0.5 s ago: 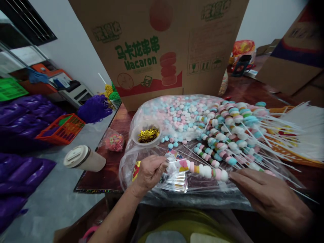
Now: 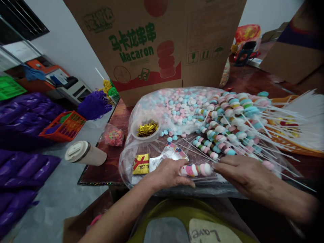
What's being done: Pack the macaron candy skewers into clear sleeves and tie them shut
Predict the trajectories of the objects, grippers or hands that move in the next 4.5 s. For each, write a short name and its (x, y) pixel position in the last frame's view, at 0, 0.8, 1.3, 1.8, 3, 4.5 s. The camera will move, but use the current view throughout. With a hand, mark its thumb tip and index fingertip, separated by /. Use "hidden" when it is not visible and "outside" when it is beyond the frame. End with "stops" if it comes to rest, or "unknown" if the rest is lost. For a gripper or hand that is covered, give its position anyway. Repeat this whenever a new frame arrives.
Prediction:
pink and white candy skewer: (191, 170) (176, 175) (166, 189) (166, 192) (128, 174) (142, 189)
clear printed sleeve: (181, 171) (183, 170) (172, 180) (167, 190) (128, 173) (142, 189)
left hand: (196, 188)/(189, 170) (188, 177)/(187, 171) (175, 162)/(176, 167) (177, 175)/(175, 178) (128, 155)/(131, 158) (139, 177)/(149, 167)
right hand: (221, 171)/(215, 175) (200, 165)/(202, 169) (178, 166)/(180, 168) (175, 158)/(179, 163) (143, 129)/(144, 126) (142, 178)/(135, 181)

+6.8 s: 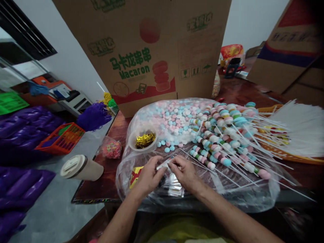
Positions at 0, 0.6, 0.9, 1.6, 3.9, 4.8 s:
pastel candy skewer with blue tip: hidden (203, 158) (203, 163) (207, 177) (195, 182) (187, 180)
clear printed sleeve: (165, 166) (173, 167) (174, 167) (174, 170) (181, 187) (191, 180)
left hand: (167, 166)/(167, 161) (170, 173)/(172, 180) (169, 175)/(172, 178) (167, 171)/(166, 177) (183, 200)/(181, 192) (199, 199)/(200, 169)
right hand: (170, 161)/(170, 167) (224, 172)/(224, 174) (236, 177)/(226, 168) (253, 180)/(234, 173) (227, 169)/(221, 176) (208, 180)/(204, 185)

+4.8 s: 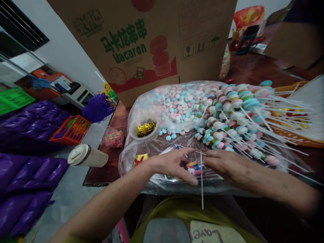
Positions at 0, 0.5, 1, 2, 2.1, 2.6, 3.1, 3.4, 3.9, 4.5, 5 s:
pastel candy skewer with blue tip: (186, 168) (175, 181) (158, 173) (154, 183) (157, 188) (159, 183) (161, 175) (160, 171) (147, 190) (127, 167) (122, 177)
clear printed sleeve: (190, 168) (177, 178) (158, 173) (154, 183) (157, 188) (159, 183) (161, 172) (160, 170) (147, 190) (127, 165) (122, 176)
bare white stick: (202, 181) (202, 181) (189, 152) hidden hidden hidden hidden hidden hidden hidden hidden
left hand: (198, 187)/(201, 158) (193, 166)/(192, 174) (158, 149)/(165, 158) (165, 169)/(163, 177) (167, 171)/(167, 179) (156, 152)/(161, 157) (161, 166)/(166, 172) (163, 169)/(168, 176) (159, 177)/(155, 185) (128, 164)/(133, 166) (120, 160)/(124, 162)
right hand: (208, 168)/(204, 172) (200, 164)/(182, 149) (196, 152)/(192, 153) (160, 146)/(157, 139) (156, 156)/(153, 154) (159, 173)/(166, 178) (157, 168)/(163, 171) (160, 164)/(164, 171) (165, 174)/(162, 172) (137, 132)/(141, 132) (144, 127)/(146, 124)

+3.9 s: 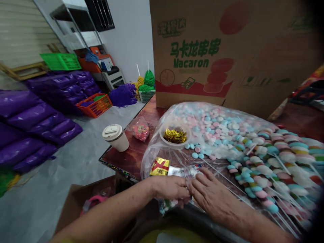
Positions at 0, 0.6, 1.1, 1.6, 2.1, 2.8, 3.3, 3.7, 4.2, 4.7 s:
pastel candy skewer with blue tip: (171, 201) (155, 166) (150, 174) (149, 177) (161, 158) (187, 183) (184, 193) (190, 200) (190, 198) (192, 200)
clear printed sleeve: (171, 201) (156, 164) (150, 173) (149, 176) (161, 157) (187, 183) (184, 193) (190, 199) (190, 197) (192, 200)
gold twist tie: hidden hidden hidden hidden (167, 140) (187, 163) (193, 171) (198, 173) (200, 173) (196, 176)
left hand: (191, 195)/(187, 202) (158, 164)/(160, 168) (154, 156)/(154, 159) (155, 157)/(155, 161) (163, 145)/(165, 146) (195, 164)/(193, 167) (194, 171)/(191, 175) (201, 177)/(198, 184) (199, 170)/(194, 178) (199, 180)/(195, 187)
right hand: (192, 193)/(189, 189) (171, 136)/(173, 137) (176, 132)/(177, 131) (171, 131)/(172, 129) (168, 138)/(171, 141) (194, 165)/(197, 174) (192, 175)/(191, 181) (197, 177)/(190, 176) (210, 176)/(209, 182) (194, 179)/(200, 188)

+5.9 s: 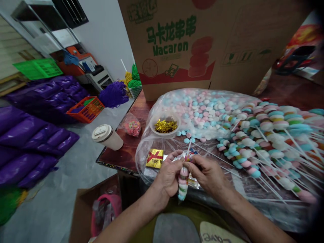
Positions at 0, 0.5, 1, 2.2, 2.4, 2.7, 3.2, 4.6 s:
pastel candy skewer with blue tip: (183, 182) (181, 191) (183, 145) (185, 154) (163, 134) outside hidden hidden
clear printed sleeve: (183, 182) (181, 191) (183, 145) (185, 154) (163, 134) outside hidden hidden
clear printed sleeve: hidden hidden hidden hidden hidden hidden (187, 159) (201, 173)
left hand: (187, 160)/(183, 153) (188, 156)/(186, 165) (185, 148)/(182, 137) (187, 162)/(191, 164) (186, 158)/(186, 164) (203, 182)/(200, 185) unknown
right hand: (186, 165)/(188, 171) (190, 169)/(185, 171) (193, 164)/(193, 173) (185, 172)/(182, 173) (189, 173)/(189, 180) (272, 185)/(262, 175) unknown

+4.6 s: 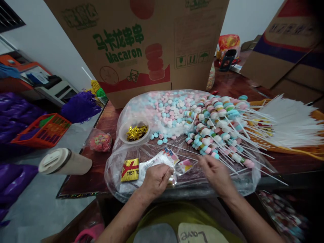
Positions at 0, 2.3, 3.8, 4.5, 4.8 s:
clear printed sleeve: (181, 168) (169, 182) (171, 172) (174, 174) (176, 179)
left hand: (170, 170)/(169, 178) (175, 199)/(176, 189) (181, 171)/(175, 165) (201, 200)/(185, 179) (197, 208)/(191, 177)
right hand: (202, 158)/(206, 169) (223, 172)/(211, 173) (219, 190)/(227, 199) (219, 175)/(207, 175) (213, 174)/(205, 177)

